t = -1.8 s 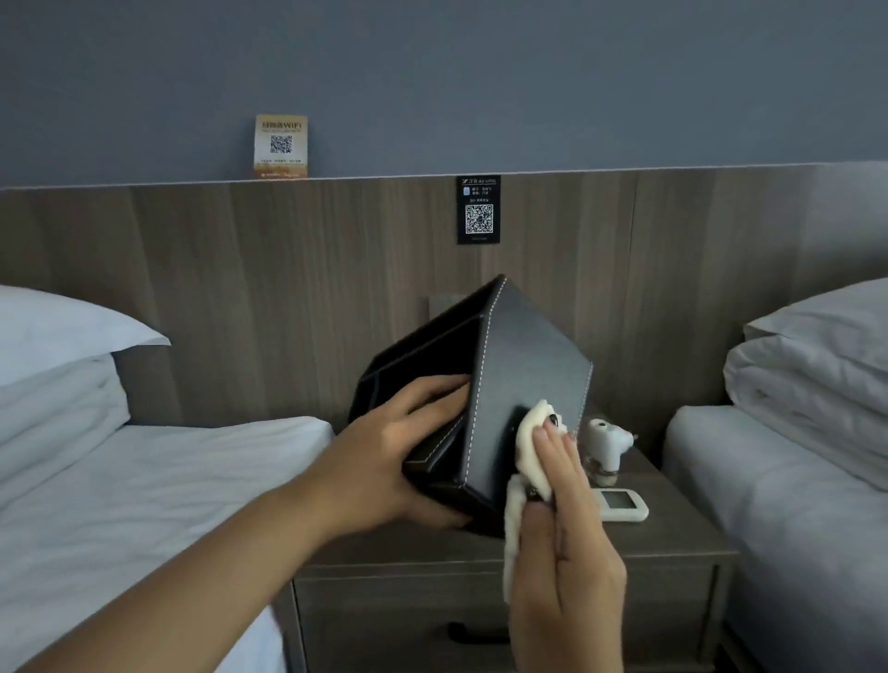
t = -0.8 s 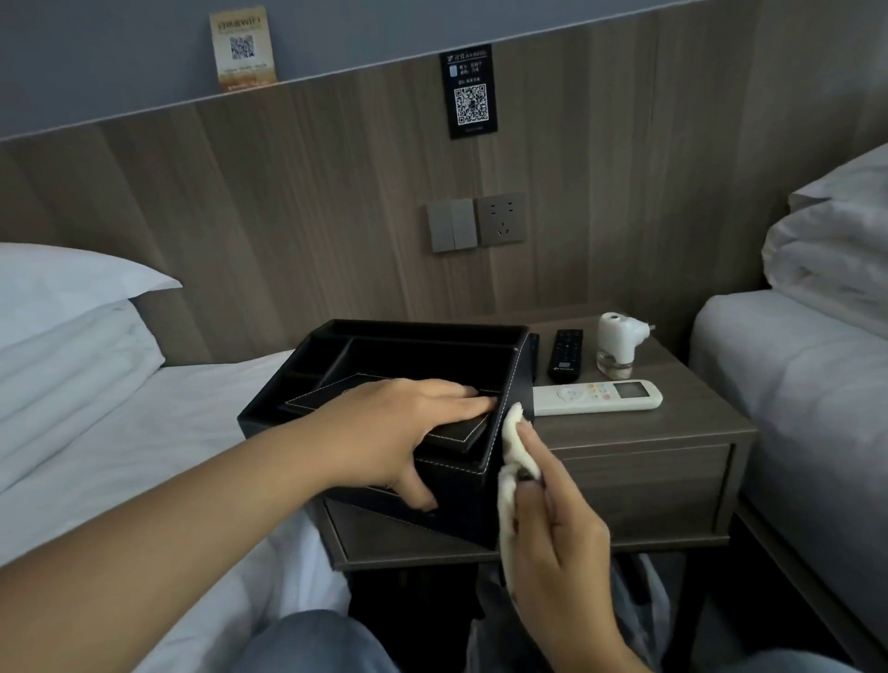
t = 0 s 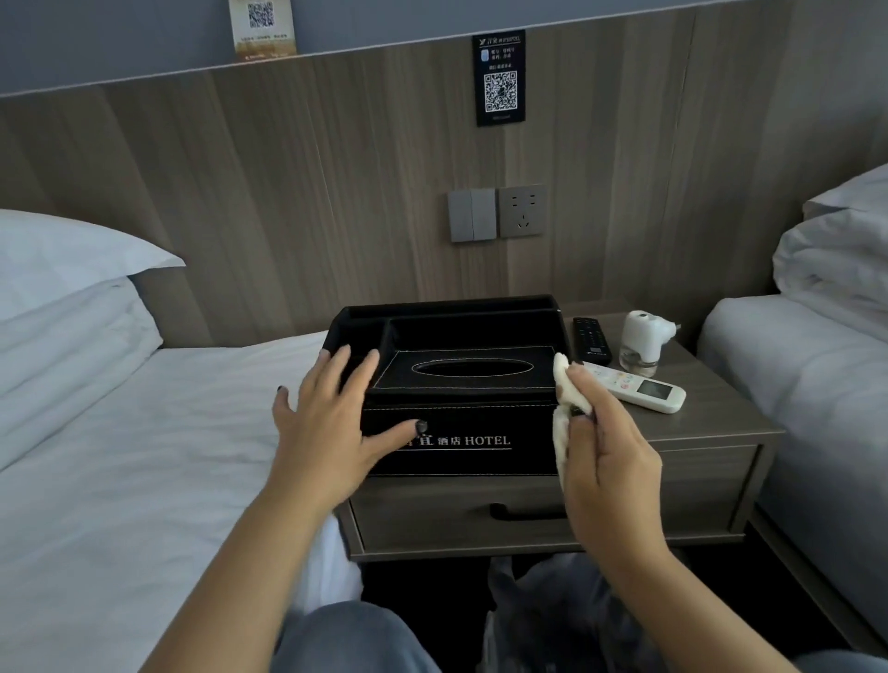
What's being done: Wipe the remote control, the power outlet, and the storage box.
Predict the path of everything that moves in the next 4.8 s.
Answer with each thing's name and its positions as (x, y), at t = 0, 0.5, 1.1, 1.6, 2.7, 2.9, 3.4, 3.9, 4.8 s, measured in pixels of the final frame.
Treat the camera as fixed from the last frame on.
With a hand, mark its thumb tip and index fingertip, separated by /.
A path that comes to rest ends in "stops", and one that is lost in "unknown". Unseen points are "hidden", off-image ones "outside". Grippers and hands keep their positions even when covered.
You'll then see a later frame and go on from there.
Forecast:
black leather storage box: (451, 386) (433, 385) (408, 387) (411, 385) (405, 384) (413, 388) (409, 389) (413, 385) (440, 385)
cream polka-dot rag: (565, 402) (565, 350) (409, 353) (419, 374) (409, 349) (305, 305) (466, 322) (348, 347) (594, 462)
left hand: (426, 418)/(374, 348) (415, 428)/(402, 396) (415, 421)/(379, 402) (417, 431)/(377, 410) (417, 427)/(377, 411) (419, 435)/(380, 406) (417, 427)/(375, 413) (421, 427)/(297, 366) (440, 482)/(471, 386)
right hand: (581, 416)/(566, 369) (584, 352)/(564, 326) (411, 341)/(404, 348) (415, 366)/(429, 383) (406, 325)/(409, 347) (324, 299)/(324, 321) (446, 295)/(452, 302) (348, 333)/(349, 327) (592, 401)/(602, 336)

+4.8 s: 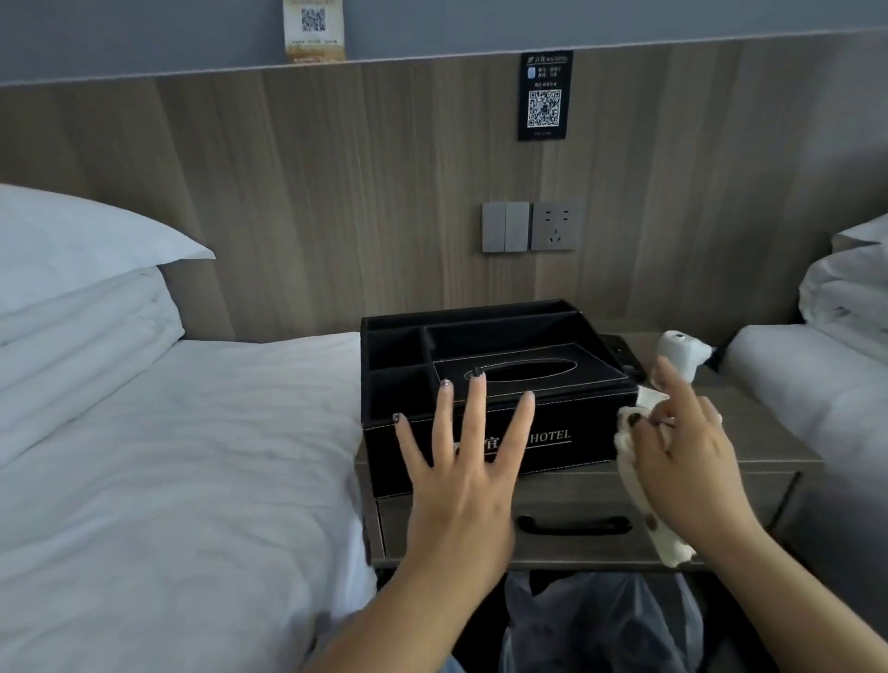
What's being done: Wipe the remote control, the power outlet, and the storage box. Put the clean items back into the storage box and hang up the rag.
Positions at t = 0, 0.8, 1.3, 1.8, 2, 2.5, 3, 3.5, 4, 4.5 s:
black leather storage box: (488, 391) (472, 324) (466, 310) stops
cream polka-dot rag: (638, 479) (579, 461) (571, 461) (620, 440) (657, 482) (652, 474) (625, 480) (603, 508) (640, 502) (620, 493)
left hand: (479, 490)/(520, 394) (454, 372)/(477, 318) (448, 354)/(476, 307) (601, 421)/(585, 386) (605, 428)/(617, 435) (683, 476)/(650, 456) (562, 415)/(546, 410) (604, 428)/(601, 433) (574, 428)/(575, 425) (638, 447)/(624, 428)
right hand: (638, 417)/(650, 353) (578, 417)/(559, 377) (575, 420)/(562, 427) (624, 395)/(616, 403) (652, 401)/(648, 411) (658, 427)/(649, 440) (705, 441)/(702, 429) (603, 533)/(617, 465) (716, 427)/(721, 463) (653, 489)/(620, 432)

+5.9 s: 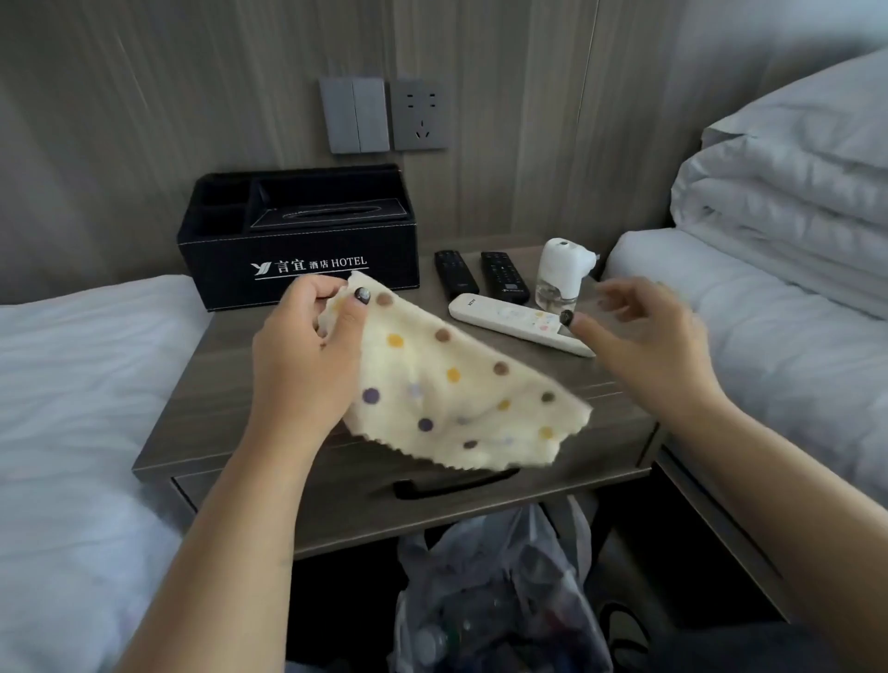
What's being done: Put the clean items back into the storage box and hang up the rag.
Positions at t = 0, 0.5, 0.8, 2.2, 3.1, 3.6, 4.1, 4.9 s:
cream polka-dot rag: (444, 389) (376, 458) (381, 445) (309, 354) (358, 392) (358, 410) (342, 402) (270, 344)
white remote control: (524, 323) (513, 298) (431, 244) (222, 182) (221, 169) stops
black remote with number keypad: (504, 276) (504, 276) (504, 276) (504, 276) (504, 276) (490, 244) (352, 241) (260, 217)
left hand: (358, 287)/(351, 292) (400, 320)/(376, 258) (396, 305)/(382, 268) (242, 226)/(199, 204) (347, 250)/(357, 234) (350, 278)/(363, 264) (350, 240)/(364, 217) (207, 198)/(258, 216)
right hand: (568, 318)/(587, 294) (528, 319)/(550, 271) (472, 212)/(429, 171) (227, 174)/(214, 142) (450, 272)/(462, 257) (492, 294)/(480, 237) (379, 306)/(361, 231) (206, 127)/(183, 119)

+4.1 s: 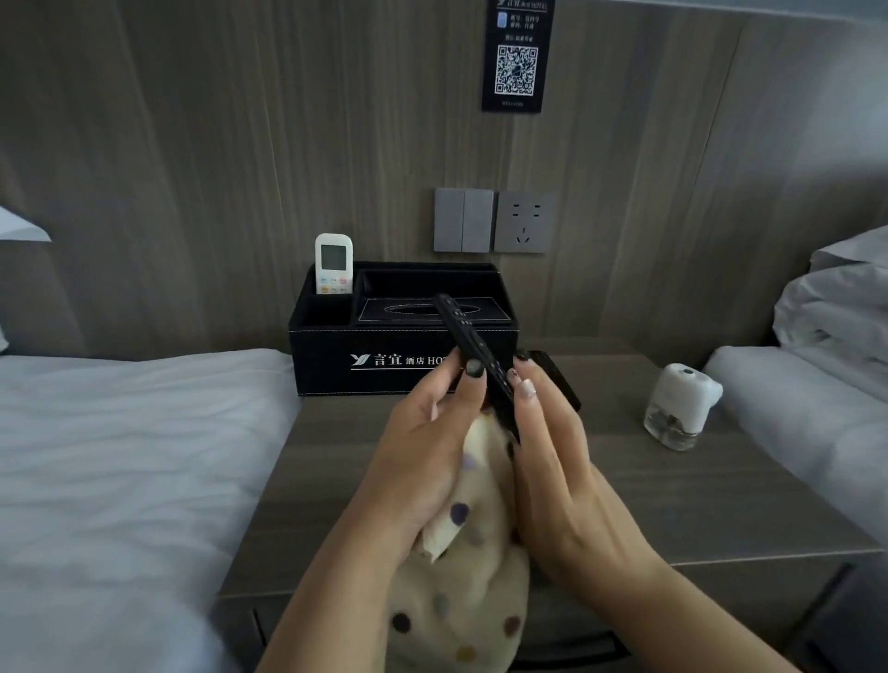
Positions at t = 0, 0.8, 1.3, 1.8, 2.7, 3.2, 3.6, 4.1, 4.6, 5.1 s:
cream polka-dot rag: (465, 555) (383, 464) (398, 449) (401, 440) (451, 506) (475, 558) (528, 587) (470, 523) (428, 469) (432, 460)
black remote with number keypad: (479, 358) (315, 296) (321, 216) (316, 267) (326, 262) stops
black remote with smooth lower half: (555, 380) (555, 380) (555, 380) (550, 377) (542, 373) (570, 399) (557, 441) (450, 375) (338, 233) (321, 290)
left hand: (494, 369)/(498, 338) (344, 304)/(386, 323) (351, 338)/(319, 332) (362, 344)/(322, 321) (452, 374)/(460, 356) (497, 404)/(505, 402) (541, 419)/(557, 413) (441, 357)/(456, 364) (368, 372)/(328, 337) (383, 358)/(338, 341)
right hand: (513, 442)/(522, 371) (354, 238)/(331, 228) (348, 176)/(348, 156) (324, 258)/(324, 240) (536, 403)/(543, 380) (573, 448)/(584, 397) (558, 530)/(597, 428) (416, 303)/(405, 275) (336, 180)/(335, 164) (314, 267)/(313, 254)

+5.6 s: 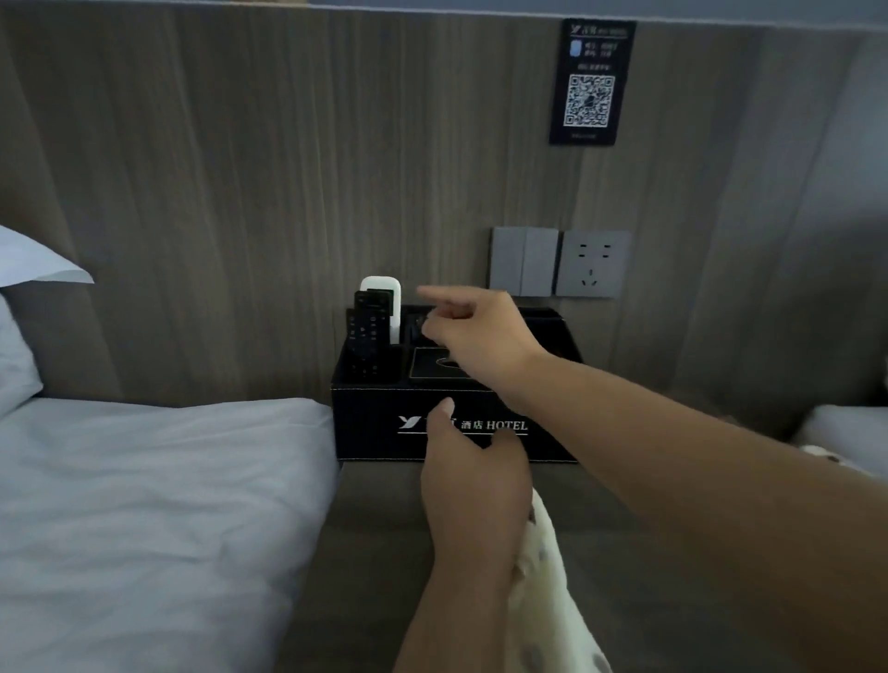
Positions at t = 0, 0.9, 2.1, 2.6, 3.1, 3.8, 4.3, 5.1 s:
cream polka-dot rag: (545, 597) outside (526, 575) (487, 544) (498, 552) (499, 556) outside hidden
white plug-in mosquito repeller: (826, 455) (820, 501) (494, 375) (433, 259) (420, 285) (414, 293) (435, 296) (435, 296)
left hand: (502, 428)/(448, 389) (739, 545)/(719, 483) (454, 388)/(527, 412) (429, 419)/(391, 397) (436, 429)/(383, 392) (454, 418)/(420, 393) (580, 482)/(560, 395) unknown
right hand: (429, 322)/(409, 289) (819, 482)/(823, 452) (522, 395)/(463, 315) (424, 277)/(435, 232) (428, 295)/(424, 272) (417, 322)/(422, 300) (601, 409)/(580, 428) unknown

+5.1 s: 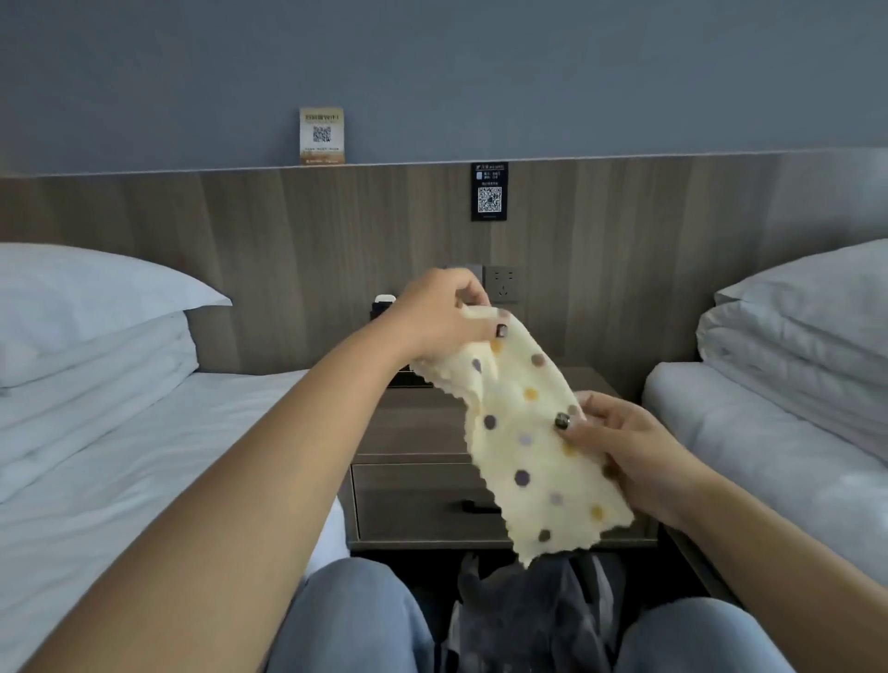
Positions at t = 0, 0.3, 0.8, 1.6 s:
cream polka-dot rag: (527, 430) (527, 327) (501, 240) (491, 174)
left hand: (508, 325)/(490, 314) (462, 239)/(433, 229) (459, 231)/(450, 219) (459, 164)/(451, 156)
right hand: (555, 430)/(547, 423) (602, 351)/(587, 358) (577, 235)/(576, 228) (521, 166)/(534, 172)

